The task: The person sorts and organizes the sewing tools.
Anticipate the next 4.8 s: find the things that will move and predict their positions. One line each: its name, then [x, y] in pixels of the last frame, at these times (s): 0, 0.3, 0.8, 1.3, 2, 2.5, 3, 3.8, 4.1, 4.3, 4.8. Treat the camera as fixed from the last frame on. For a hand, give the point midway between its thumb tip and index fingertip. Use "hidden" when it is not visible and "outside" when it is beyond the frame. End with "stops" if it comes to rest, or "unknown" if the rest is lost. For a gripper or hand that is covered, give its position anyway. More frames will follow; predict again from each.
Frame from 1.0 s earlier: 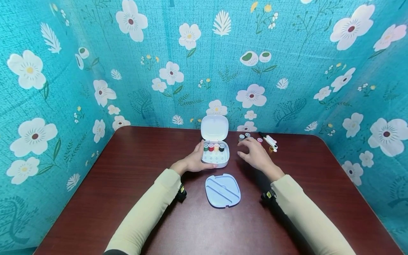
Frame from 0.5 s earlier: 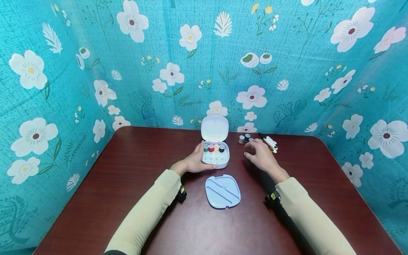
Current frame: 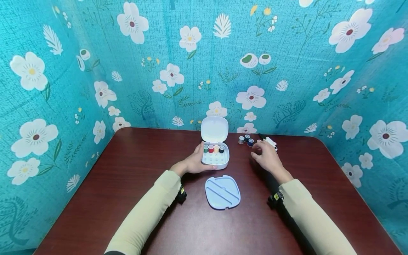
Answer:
pink thread spool: [259, 143] [259, 143] [259, 143] [259, 144] [259, 144] [258, 144] [256, 146] [247, 148] [245, 147] [243, 148] [238, 148]
right hand: [256, 150] [259, 150] [262, 146] [264, 142] [262, 141] [261, 142] [260, 143] [253, 144] [251, 144] [249, 144] [244, 144]

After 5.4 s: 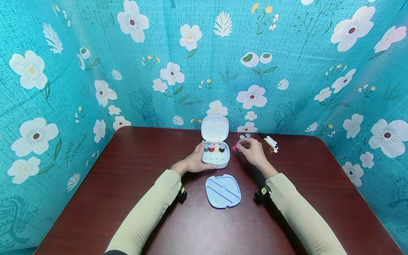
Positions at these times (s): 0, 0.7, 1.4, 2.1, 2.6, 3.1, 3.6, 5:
pink thread spool: [235, 147] [231, 147] [223, 147] [215, 149] [212, 151] [211, 150] [209, 152] [206, 152]
right hand: [241, 144] [235, 144] [229, 144] [220, 147] [216, 149] [214, 149] [212, 150] [209, 150]

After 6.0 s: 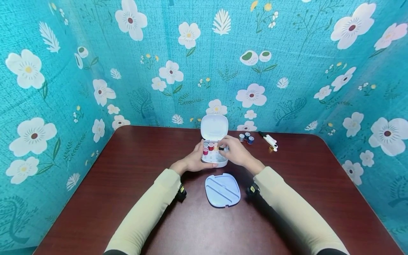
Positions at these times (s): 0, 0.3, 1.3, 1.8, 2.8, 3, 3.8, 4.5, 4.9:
dark blue thread spool: [251, 140] [251, 140] [251, 140] [251, 140] [251, 140] [251, 140] [247, 142] [239, 144] [236, 144]
right hand: [222, 149] [226, 149] [244, 148] [254, 143] [256, 139] [256, 139] [252, 141] [246, 142] [242, 142]

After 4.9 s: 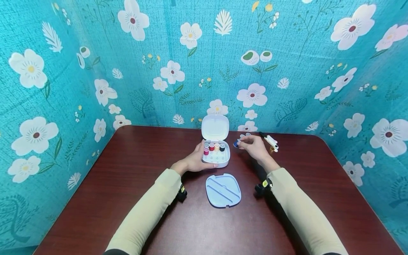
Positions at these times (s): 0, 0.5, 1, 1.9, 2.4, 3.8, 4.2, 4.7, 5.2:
dark blue thread spool: [237, 144] [232, 144] [225, 144] [216, 147] [213, 149] stops
right hand: [243, 142] [238, 142] [230, 142] [221, 146] [217, 149] [215, 150] [217, 149] [219, 149] [222, 148]

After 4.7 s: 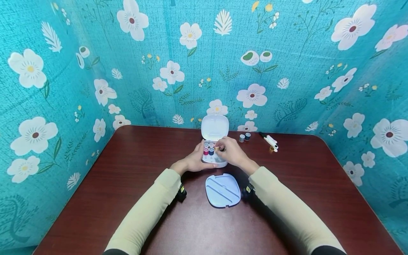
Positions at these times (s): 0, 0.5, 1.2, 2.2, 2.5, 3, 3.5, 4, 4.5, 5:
right hand: [219, 150] [222, 149] [230, 148] [242, 146] [246, 144] [249, 141] [248, 139] [247, 138] [244, 138] [240, 141]

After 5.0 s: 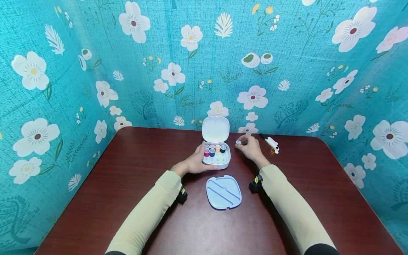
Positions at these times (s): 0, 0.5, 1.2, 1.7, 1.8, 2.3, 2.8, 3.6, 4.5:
grey thread spool: [238, 144] [234, 145] [229, 144] [225, 146] [224, 146] [221, 148] [219, 149] stops
right hand: [241, 143] [238, 143] [233, 142] [229, 144] [228, 145] [224, 147] [222, 149] [220, 152] [219, 152]

